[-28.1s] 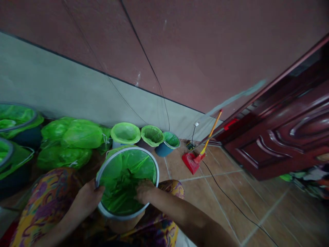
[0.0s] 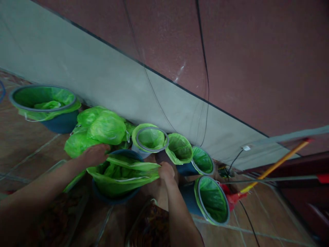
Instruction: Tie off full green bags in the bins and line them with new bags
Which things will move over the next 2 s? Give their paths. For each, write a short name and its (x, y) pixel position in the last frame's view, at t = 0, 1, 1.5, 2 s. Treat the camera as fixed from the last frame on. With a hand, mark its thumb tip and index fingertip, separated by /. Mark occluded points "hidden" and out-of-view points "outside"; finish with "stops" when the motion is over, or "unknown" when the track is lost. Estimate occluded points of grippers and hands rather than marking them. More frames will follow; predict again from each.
left hand: (112, 158)/(114, 157) (122, 173)/(125, 170) (120, 169)/(120, 173) (119, 169)/(123, 171)
right hand: (161, 169)/(159, 168) (127, 175)/(125, 170) (124, 177)/(125, 175) (125, 175)/(123, 168)

